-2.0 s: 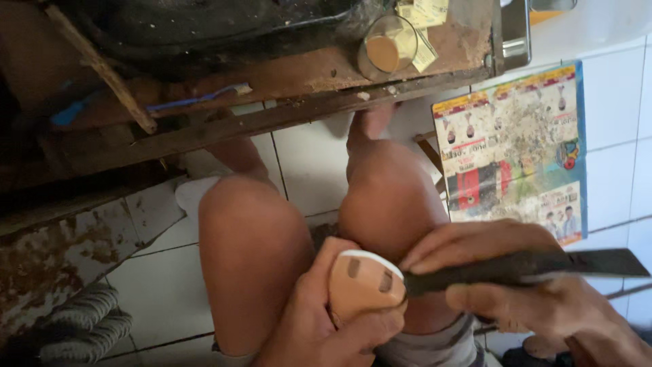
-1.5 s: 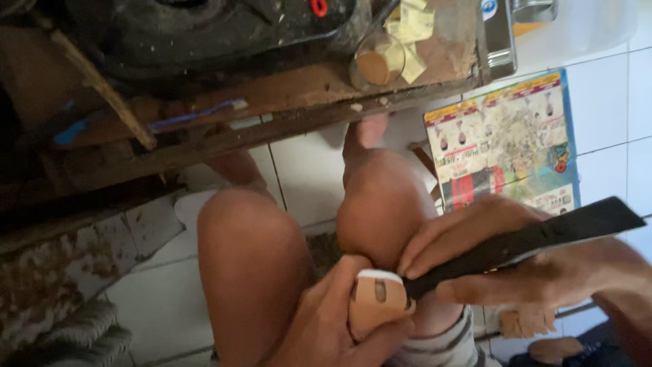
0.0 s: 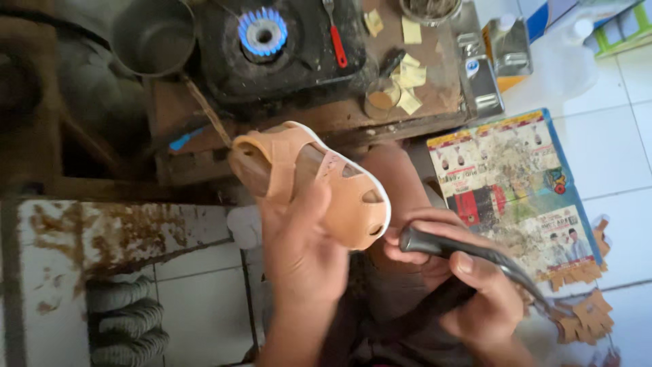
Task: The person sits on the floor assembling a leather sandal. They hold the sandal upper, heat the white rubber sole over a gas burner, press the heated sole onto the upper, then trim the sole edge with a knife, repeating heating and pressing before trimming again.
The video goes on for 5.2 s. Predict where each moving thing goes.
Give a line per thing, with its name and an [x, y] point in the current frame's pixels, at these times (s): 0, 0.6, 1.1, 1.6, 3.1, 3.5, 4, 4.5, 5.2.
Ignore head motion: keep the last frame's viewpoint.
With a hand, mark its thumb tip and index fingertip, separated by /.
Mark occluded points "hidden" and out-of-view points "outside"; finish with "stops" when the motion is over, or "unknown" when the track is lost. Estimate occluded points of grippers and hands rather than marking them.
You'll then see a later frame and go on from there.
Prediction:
tan sandal with white sole on a last: [311, 186] [335, 219] [357, 304] [410, 311] [350, 248] [348, 245] [354, 249] [356, 254] [382, 254]
black cobbler's hammer: [479, 260] [582, 306] [615, 342] [611, 326] [457, 249] [461, 245] [465, 246] [462, 245] [498, 217]
left hand: [318, 198]/[292, 155] [389, 226]/[225, 152] [433, 290]/[263, 200] [497, 293]/[367, 212] [337, 243]/[350, 210] [348, 239]/[357, 212] [347, 239]/[361, 211] [362, 257]/[364, 224] [414, 298]/[380, 214]
right hand: [469, 264]/[421, 233] [527, 309]/[472, 240] [541, 346]/[482, 276] [540, 341]/[495, 286] [419, 268]/[396, 255] [413, 279]/[400, 269] [420, 273]/[406, 257] [424, 263]/[405, 251] [480, 210]/[489, 193]

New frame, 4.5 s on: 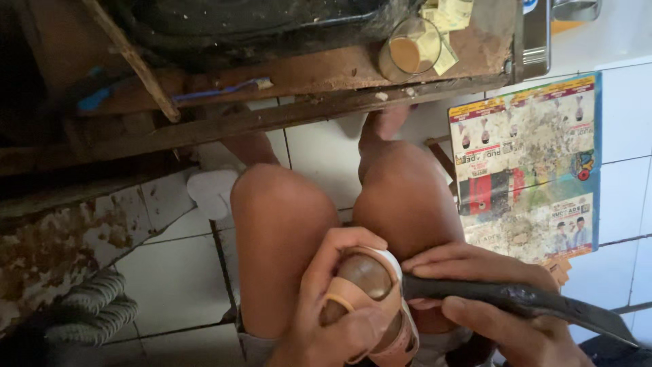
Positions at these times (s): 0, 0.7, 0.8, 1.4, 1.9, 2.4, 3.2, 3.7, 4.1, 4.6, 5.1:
tan sandal with white sole on a last: [369, 301] [416, 332] [421, 322] [460, 333] outside [496, 331] [532, 257] outside [399, 327] [411, 338] [433, 336]
black cobbler's hammer: [514, 299] [508, 194] [503, 187] [509, 209] stops
left hand: [378, 313]/[378, 250] outside/[406, 249] outside/[414, 244] outside/[484, 275] outside [497, 299]/[477, 210] [525, 293]/[545, 221] outside/[531, 334] outside/[350, 265] outside/[389, 316] outside
right hand: [455, 309]/[426, 281] [491, 185]/[503, 164] [495, 186]/[509, 164] outside/[515, 325] outside/[453, 305] [447, 356]/outside [513, 282]/[530, 198] outside/[507, 313] [478, 351]/[416, 272] outside/[431, 266] [423, 331]/[418, 259]

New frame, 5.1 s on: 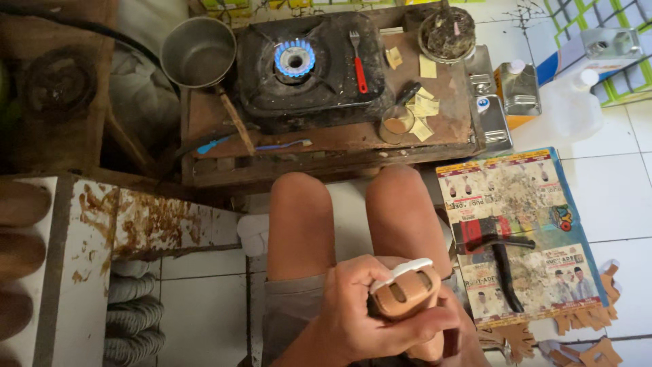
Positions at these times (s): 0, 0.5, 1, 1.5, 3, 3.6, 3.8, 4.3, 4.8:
tan sandal with white sole on a last: [410, 301] [415, 313] [430, 321] [436, 327] [406, 304] [425, 281] [471, 262] [559, 272] [562, 268]
left hand: [447, 324]/[394, 271] [434, 334]/[384, 280] [429, 314]/[389, 295] [433, 320]/[402, 288] [423, 290]/[396, 244] [450, 270]/[423, 238] [488, 256]/[459, 219] [481, 278]/[482, 255] [477, 269]/[482, 251]
right hand: [414, 328]/[414, 279] [434, 359]/[441, 280] outside/[450, 287] outside/[460, 293] [453, 324]/[441, 297] [461, 290]/[456, 270] [464, 300]/[496, 267] [547, 269]/[584, 277] [569, 270]/[553, 272]

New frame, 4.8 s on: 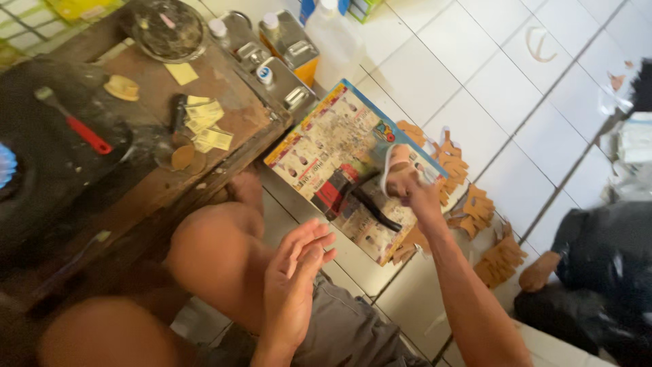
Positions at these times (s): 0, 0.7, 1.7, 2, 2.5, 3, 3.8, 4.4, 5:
tan sandal with white sole on a last: [400, 170] [253, 215] outside outside outside outside hidden hidden hidden
tan sandal upper on a last: hidden hidden hidden hidden outside outside outside outside [94, 212]
left hand: [315, 248]/[316, 223] [226, 215]/[241, 192] outside unknown
right hand: [402, 171]/[397, 177] [279, 227]/[250, 240] outside outside outside outside outside outside [87, 167]/[59, 190]

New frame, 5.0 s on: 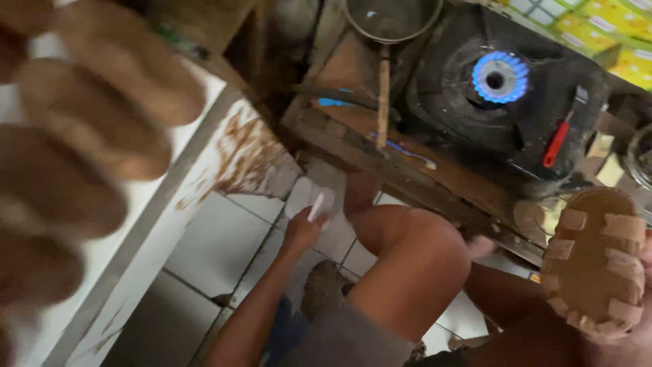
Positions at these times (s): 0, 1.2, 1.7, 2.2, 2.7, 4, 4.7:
tan sandal upper on a last: [594, 261] [596, 236] [608, 238] [568, 106] outside outside outside
white rubber sole: [318, 206] [524, 48] [531, 28] [504, 62] [450, 175] [458, 328] [472, 348]
left hand: [325, 215]/[316, 204] [514, 73]/outside [501, 64]/[514, 3] [498, 92]/outside [452, 139]/[462, 123] [447, 296]/[477, 267] [436, 359]/[474, 323]
right hand: outside/[611, 223] [645, 222]/[603, 196] outside/[609, 187] [589, 87]/[578, 107] outside outside/[523, 330] outside

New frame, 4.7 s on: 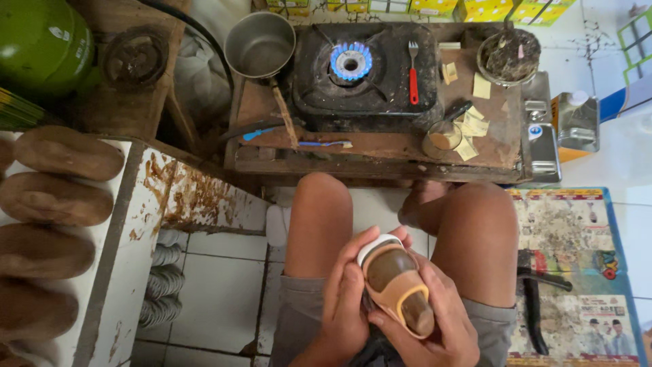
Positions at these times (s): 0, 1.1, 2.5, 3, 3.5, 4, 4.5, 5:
tan sandal upper on a last: [399, 290] [404, 315] outside outside outside outside [413, 206] [415, 206]
white rubber sole: [377, 248] [370, 277] [416, 358] [400, 344] [396, 350] [406, 330] [415, 230] [410, 224]
left hand: [352, 266]/[375, 231] [343, 295]/[373, 261] [386, 363]/[424, 354] [369, 352]/[395, 346] [362, 361]/[387, 357] [388, 366]/[390, 313] [423, 247]/[408, 184] [429, 230]/[420, 188]
right hand: [373, 311]/[425, 262] [375, 336]/[418, 278] outside outside/[438, 351] outside/[430, 353] outside/[391, 348] [418, 268]/[451, 235] [435, 236]/[442, 213]

